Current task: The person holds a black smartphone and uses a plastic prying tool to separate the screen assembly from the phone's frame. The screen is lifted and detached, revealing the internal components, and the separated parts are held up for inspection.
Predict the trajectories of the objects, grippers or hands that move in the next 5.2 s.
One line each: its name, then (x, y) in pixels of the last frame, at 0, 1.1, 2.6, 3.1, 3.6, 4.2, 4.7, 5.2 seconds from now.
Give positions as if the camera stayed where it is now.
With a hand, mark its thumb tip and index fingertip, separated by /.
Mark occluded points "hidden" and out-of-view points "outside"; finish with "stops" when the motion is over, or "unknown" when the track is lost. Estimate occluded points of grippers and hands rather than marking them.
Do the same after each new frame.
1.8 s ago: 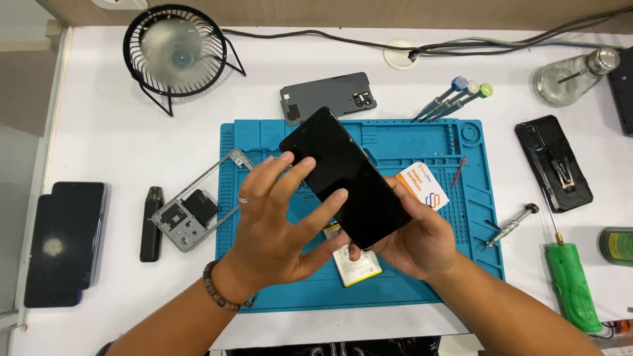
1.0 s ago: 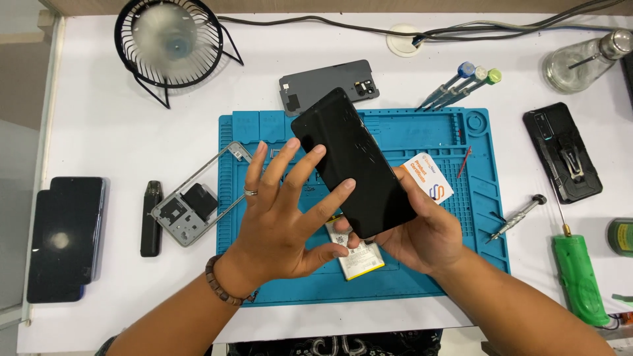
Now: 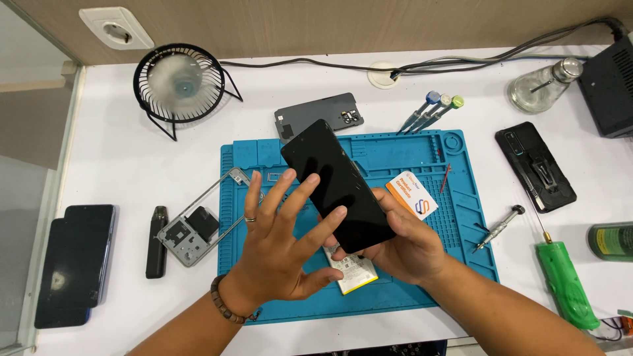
black smartphone with back removed: (338, 186) (341, 179) (327, 194) (327, 198) (333, 194) stops
left hand: (339, 278)/(345, 212) (348, 277)/(355, 214) (342, 279)/(334, 197) (343, 266)/(335, 191) (344, 263)/(334, 198) (348, 268)/(337, 208) (352, 258)/(340, 206) (353, 259)/(340, 206)
right hand: (390, 216)/(355, 204) (392, 226)/(363, 211) (377, 228)/(345, 214) (374, 230)/(341, 218) (377, 227)/(348, 215) (378, 226)/(351, 211) stops

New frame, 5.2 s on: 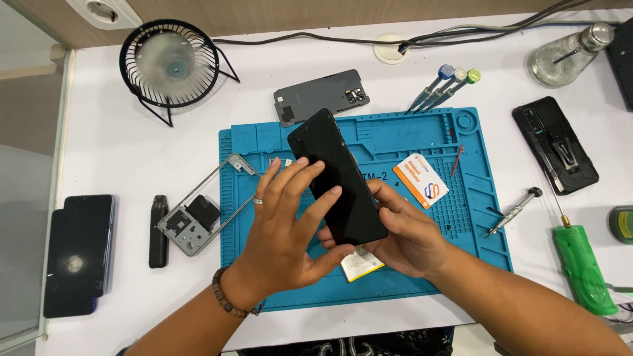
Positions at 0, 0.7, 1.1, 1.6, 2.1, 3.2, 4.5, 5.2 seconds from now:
black smartphone with back removed: (337, 178) (336, 179) (336, 180) (336, 179) (337, 180) (341, 180) (478, 123) (564, 142)
left hand: (356, 249)/(341, 193) (357, 254)/(349, 205) (357, 251)/(349, 204) (356, 251)/(347, 204) (355, 251)/(348, 202) (355, 251)/(349, 207) (380, 271)/(379, 206) (502, 273)/(547, 164)
right hand: (384, 214)/(354, 197) (384, 216)/(356, 199) (384, 218)/(358, 202) (383, 220)/(355, 200) (382, 222)/(352, 197) (384, 231)/(359, 206) (424, 217)/(444, 184) (447, 221)/(492, 194)

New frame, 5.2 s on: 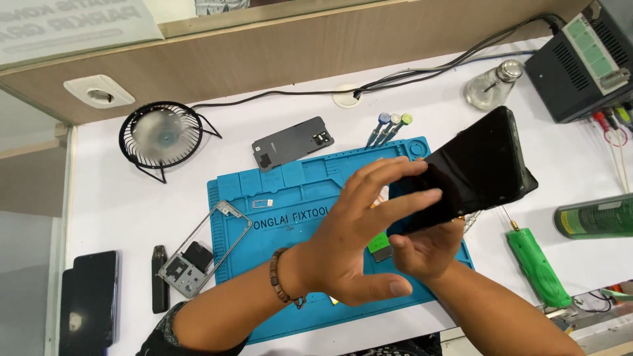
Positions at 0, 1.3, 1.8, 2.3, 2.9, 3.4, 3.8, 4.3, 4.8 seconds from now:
black smartphone with back removed: (458, 176) (472, 155) (474, 153) (470, 150) (469, 150) (466, 149) (426, 162) (418, 161) (404, 170)
left hand: (407, 284)/(434, 200) (374, 273)/(402, 212) (374, 273)/(403, 212) (374, 273)/(402, 211) (374, 274)/(402, 212) (374, 273)/(401, 212) (377, 255)/(403, 187) (374, 284)/(412, 200) (359, 213)/(367, 137)
right hand: (399, 242)/(428, 216) (407, 230)/(438, 201) (410, 230)/(438, 199) (410, 231)/(435, 198) (409, 230)/(433, 196) (409, 229)/(430, 197) (389, 236)/(409, 206) (388, 236)/(400, 207) (378, 246)/(393, 216)

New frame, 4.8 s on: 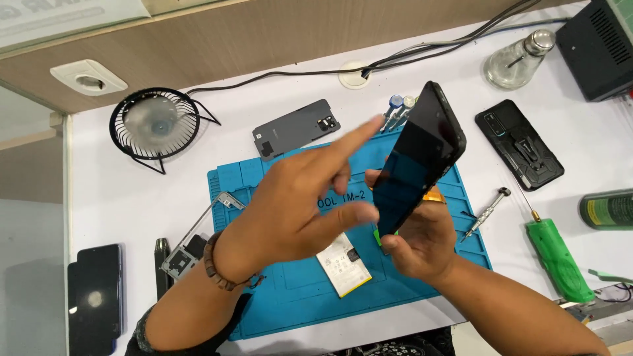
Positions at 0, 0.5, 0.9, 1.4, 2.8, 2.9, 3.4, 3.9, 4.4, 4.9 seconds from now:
black smartphone with back removed: (418, 158) (424, 154) (419, 157) (409, 154) (300, 219) (300, 214) (324, 250) (325, 219) (321, 218) (320, 211)
left hand: (368, 214)/(377, 124) (355, 231)/(403, 201) (329, 196)/(378, 135) (356, 186)/(364, 127) (295, 223)/(245, 168) (263, 227)/(222, 188) (327, 291)/(334, 258) (329, 250)/(327, 224) (323, 244)/(319, 223) (320, 239)/(318, 223)
right hand: (387, 242)/(404, 210) (395, 234)/(409, 204) (392, 238)/(405, 206) (388, 234)/(398, 205) (333, 255)/(322, 236) (339, 256)/(323, 227) (361, 273)/(343, 233) (336, 211)/(331, 176) (331, 216)/(321, 183) (323, 224)/(321, 171)

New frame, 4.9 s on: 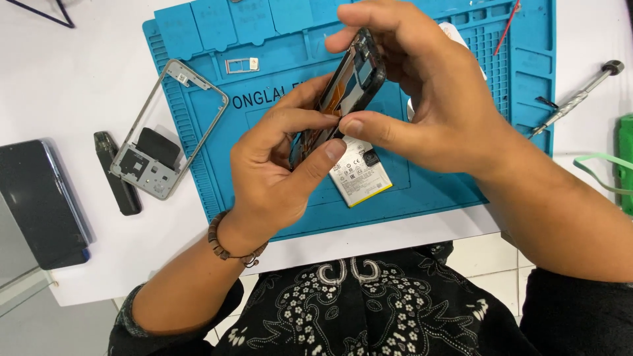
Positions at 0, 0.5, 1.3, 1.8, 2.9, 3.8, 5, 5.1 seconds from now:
black smartphone with back removed: (339, 99) (336, 97) (332, 91) (336, 89) (334, 99) (340, 105) (313, 160) (308, 179)
white and orange plastic card: (455, 49) (450, 62) (446, 72) (404, 83) (430, 74) (426, 57) (426, 141) (427, 146)
left hand: (339, 146)/(335, 119) (331, 139)/(329, 116) (323, 133)/(322, 114) (328, 131)/(323, 113) (334, 133)/(326, 117) (341, 153)/(334, 101) (260, 149)/(329, 134) (262, 162)/(324, 160)
right hand: (343, 122)/(347, 17) (358, 115)/outside (432, 64)/(447, 44) (395, 113)/(380, 123) (386, 132)/(377, 135) (392, 114)/(373, 117) unknown

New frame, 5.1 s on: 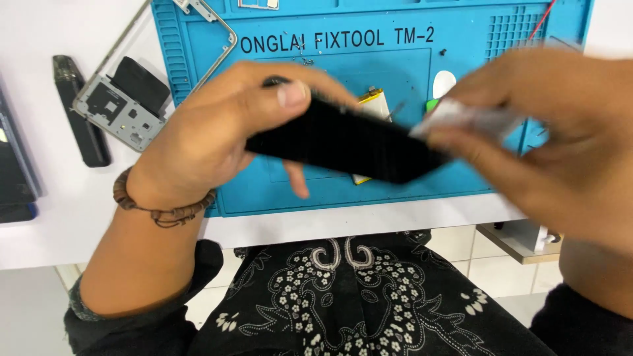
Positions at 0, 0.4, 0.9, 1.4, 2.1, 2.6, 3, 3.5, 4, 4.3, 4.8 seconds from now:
black smartphone with back removed: (346, 135) (314, 245) (327, 244) stops
white and orange plastic card: (467, 121) (380, 250) (385, 253) (384, 249) (379, 245) (382, 242) (380, 239) (383, 242) (378, 238) stops
left hand: (305, 101)/(360, 119) (315, 190)/(327, 225) (332, 192)/(343, 226) (339, 196)/(349, 230) (335, 196)/(347, 229) (339, 196)/(350, 229) stops
right hand: (429, 147)/(435, 137) (359, 257)/(355, 247) (363, 250)/(363, 246) (361, 242)/(365, 241) (356, 238)/(362, 235) (361, 234)/(364, 232) (360, 229)/(364, 228) (358, 235)/(363, 241) (355, 228)/(358, 234) stops

